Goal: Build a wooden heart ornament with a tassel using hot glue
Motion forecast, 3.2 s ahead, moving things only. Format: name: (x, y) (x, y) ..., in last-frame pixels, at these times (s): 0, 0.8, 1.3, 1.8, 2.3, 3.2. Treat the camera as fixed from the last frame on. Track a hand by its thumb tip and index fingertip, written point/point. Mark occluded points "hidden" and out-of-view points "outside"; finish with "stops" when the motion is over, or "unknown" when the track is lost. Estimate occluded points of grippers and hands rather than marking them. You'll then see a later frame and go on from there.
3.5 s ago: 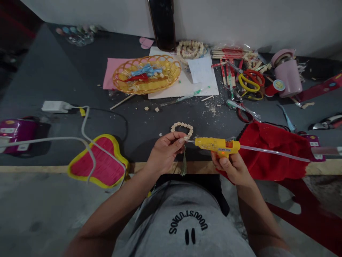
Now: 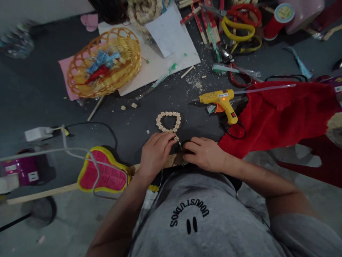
left hand: (175, 140)/(177, 136) (175, 140)/(177, 138) (175, 140)/(176, 136) (166, 140)/(172, 137) (174, 156)/(181, 152) (176, 164)/(184, 160)
right hand: (186, 158)/(186, 158) (185, 158)/(186, 158) (187, 156)/(185, 156) (188, 159)/(187, 159) (188, 140)/(184, 139) (179, 140)/(179, 139)

